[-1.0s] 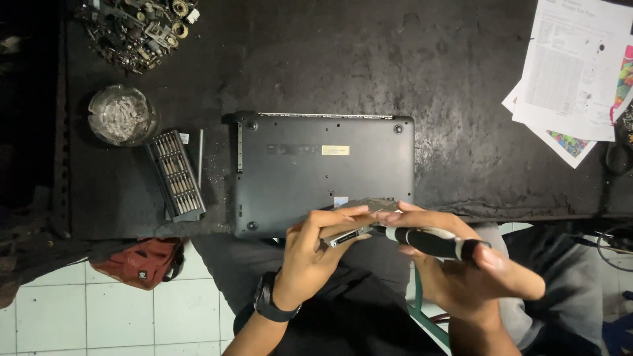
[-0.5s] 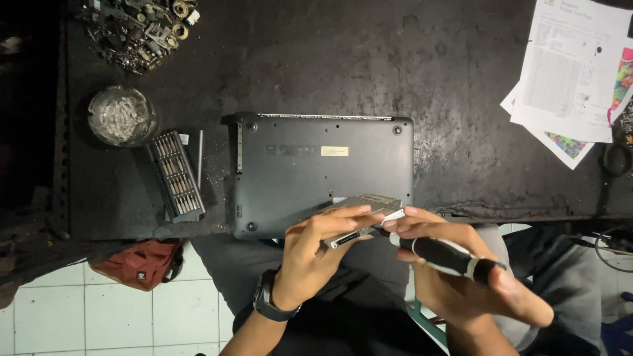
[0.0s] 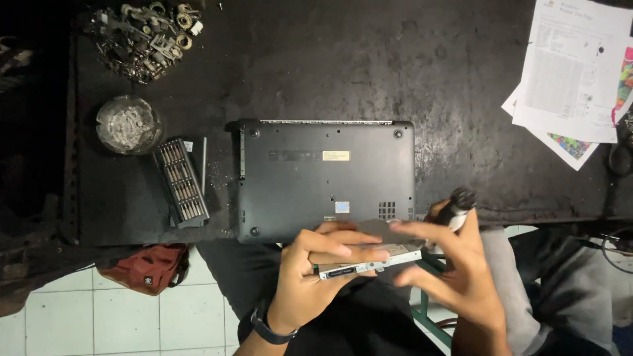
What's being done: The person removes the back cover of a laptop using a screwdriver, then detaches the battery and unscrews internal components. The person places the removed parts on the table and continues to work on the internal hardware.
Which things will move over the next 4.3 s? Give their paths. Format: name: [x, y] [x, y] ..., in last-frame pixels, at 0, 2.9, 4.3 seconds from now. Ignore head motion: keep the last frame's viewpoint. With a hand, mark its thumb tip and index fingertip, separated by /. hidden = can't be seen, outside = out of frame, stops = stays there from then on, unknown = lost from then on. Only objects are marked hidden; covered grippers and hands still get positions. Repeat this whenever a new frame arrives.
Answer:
black and silver screwdriver: [451, 216] [357, 78] [222, 146]
silver optical drive: [368, 249] [330, 64] [310, 73]
left hand: [369, 270]/[340, 255] [261, 279]/[259, 291] [256, 285]/[251, 295]
right hand: [401, 271]/[399, 229] [351, 111]/[340, 82] [218, 169]/[242, 166]

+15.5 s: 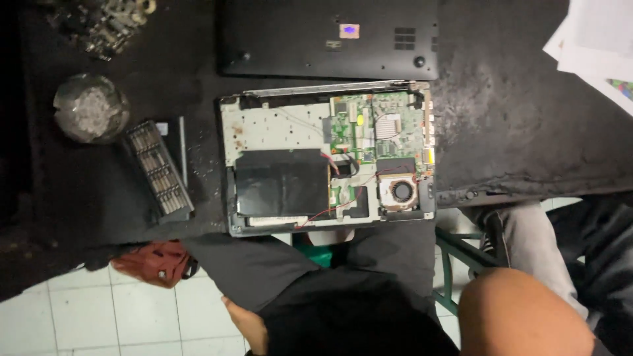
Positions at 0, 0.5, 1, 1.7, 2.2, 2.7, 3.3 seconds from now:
black and silver screwdriver: hidden hidden [436, 115] [410, 129] [409, 127] [420, 122] [482, 100]

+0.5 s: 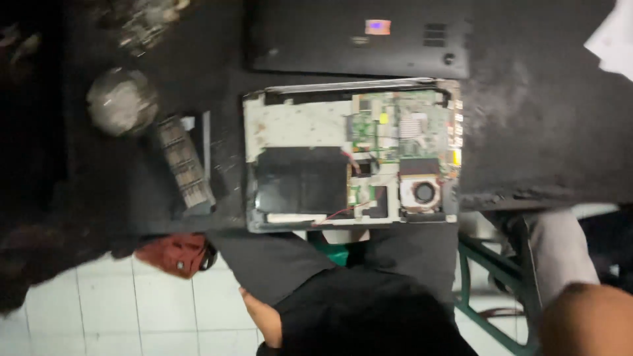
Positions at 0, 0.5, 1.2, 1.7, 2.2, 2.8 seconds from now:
black and silver screwdriver: hidden [475, 123] [445, 136] [443, 134] [457, 129] [528, 110]

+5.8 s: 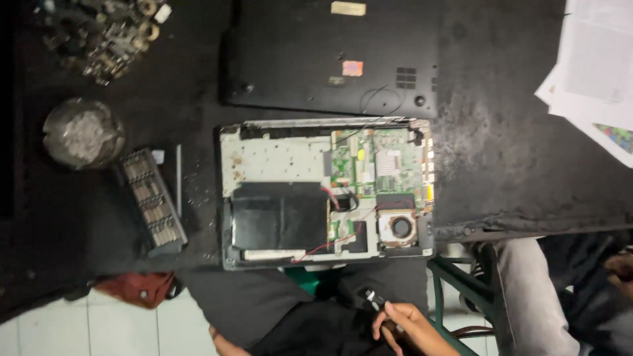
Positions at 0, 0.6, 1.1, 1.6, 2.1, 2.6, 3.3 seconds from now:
black and silver screwdriver: [384, 311] [386, 315] [383, 313] [389, 178] [382, 173] stops
right hand: [383, 300]/[374, 333] [386, 301]/[375, 330] [378, 334]/[367, 347] [343, 199]/[354, 191] [349, 191]/[353, 189] stops

